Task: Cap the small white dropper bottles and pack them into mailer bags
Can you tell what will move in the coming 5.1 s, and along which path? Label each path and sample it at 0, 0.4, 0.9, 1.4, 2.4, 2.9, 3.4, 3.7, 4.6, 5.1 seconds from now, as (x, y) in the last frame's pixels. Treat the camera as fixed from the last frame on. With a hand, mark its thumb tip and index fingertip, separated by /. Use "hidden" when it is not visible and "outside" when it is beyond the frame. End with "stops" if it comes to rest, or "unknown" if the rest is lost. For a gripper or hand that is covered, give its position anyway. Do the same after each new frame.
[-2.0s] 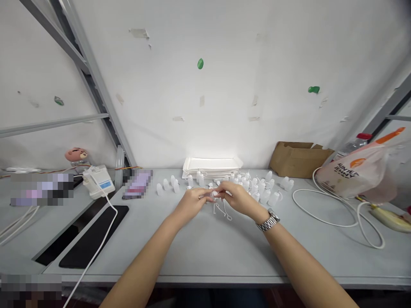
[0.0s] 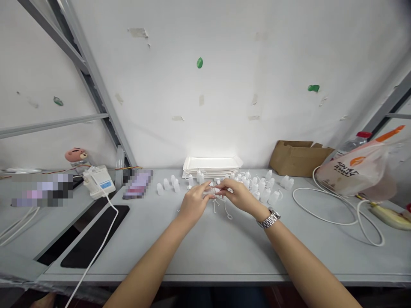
small white dropper bottle: (211, 192) (211, 191) (211, 191) (213, 190) (205, 185) (211, 186) stops
right hand: (220, 190)/(217, 191) (218, 191)/(217, 193) (217, 188)/(216, 189) (218, 183)/(222, 193) (224, 179)/(221, 177) (223, 181)/(221, 180) stops

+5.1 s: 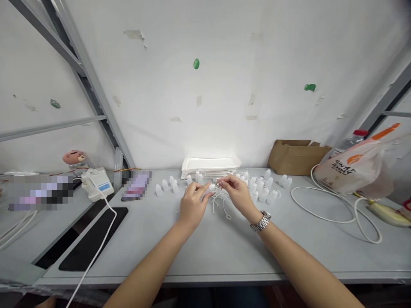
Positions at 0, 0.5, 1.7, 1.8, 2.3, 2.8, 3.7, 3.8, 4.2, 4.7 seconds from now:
small white dropper bottle: (210, 188) (211, 190) (156, 168) (148, 170) (159, 180) (179, 193) stops
small white dropper bottle: (175, 187) (175, 187) (175, 187) (175, 187) (175, 187) (174, 185) (174, 185) (173, 186) (162, 176) (165, 177)
left hand: (210, 192)/(211, 184) (210, 193)/(211, 185) (161, 167)/(158, 162) (153, 167)/(151, 163) (163, 174)/(165, 173) (173, 188)/(176, 180) (175, 186)/(175, 181) (174, 185)/(175, 183) (165, 173)/(165, 174) (160, 171)/(164, 172)
right hand: (220, 181)/(218, 182) (219, 182)/(218, 185) (196, 174)/(198, 180) (185, 178)/(187, 182) (181, 181)/(181, 182) (215, 194)/(207, 190) (208, 193)/(206, 192) (208, 193)/(207, 193) (211, 192)/(208, 193) (212, 182)/(216, 183)

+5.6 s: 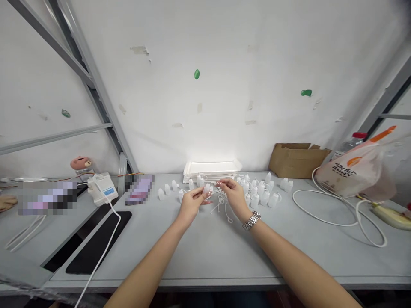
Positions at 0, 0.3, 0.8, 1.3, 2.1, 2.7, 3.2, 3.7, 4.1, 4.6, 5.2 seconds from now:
small white dropper bottle: (206, 190) (207, 190) (206, 190) (206, 192) (207, 192) (208, 192) (207, 193) (199, 184) (193, 182) (194, 184) (198, 183)
small white bottle cap: hidden hidden hidden hidden hidden hidden hidden hidden hidden (209, 200) (215, 186)
left hand: (212, 192)/(210, 187) (211, 193)/(208, 187) (210, 192)/(208, 182) (211, 194)/(204, 182) (210, 194)/(204, 177) (211, 194)/(208, 179) (208, 197)/(208, 183) (199, 186)/(197, 181) (195, 183)/(192, 177) (198, 183)/(194, 178) (201, 185)/(197, 180)
right hand: (218, 182)/(219, 183) (214, 185)/(214, 187) (213, 186)/(212, 189) (212, 186)/(210, 187) (211, 189)/(208, 185) (212, 191)/(209, 190) (209, 191)/(208, 192) (209, 189)/(204, 195) (212, 197)/(203, 196) (211, 201)/(206, 201) (217, 185)/(213, 183)

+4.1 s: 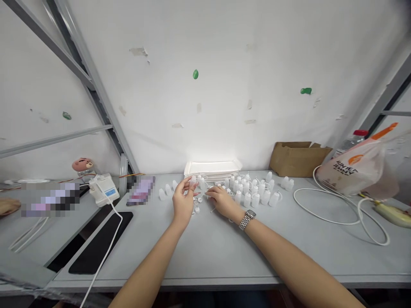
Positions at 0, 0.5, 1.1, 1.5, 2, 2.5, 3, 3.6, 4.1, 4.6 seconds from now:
small white dropper bottle: (193, 182) (194, 183) (198, 183) (211, 191) (213, 198) (210, 194) stops
small white bottle cap: hidden (209, 200) (215, 186) (214, 184) (216, 189) stops
left hand: (195, 182)/(192, 177) (198, 183)/(194, 178) (201, 185)/(197, 180) (213, 193)/(211, 187) (216, 195)/(210, 182) (212, 194)/(206, 182) (213, 195)/(207, 182) (211, 200)/(209, 185) (213, 196)/(209, 184) (216, 196)/(210, 186)
right hand: (212, 196)/(204, 195) (211, 201)/(207, 201) (217, 185)/(213, 183) (215, 183)/(212, 182) (217, 188)/(214, 190) (213, 187)/(217, 190) (212, 187)/(219, 191) (214, 184)/(221, 197) (216, 190)/(216, 191) (215, 184)/(218, 191)

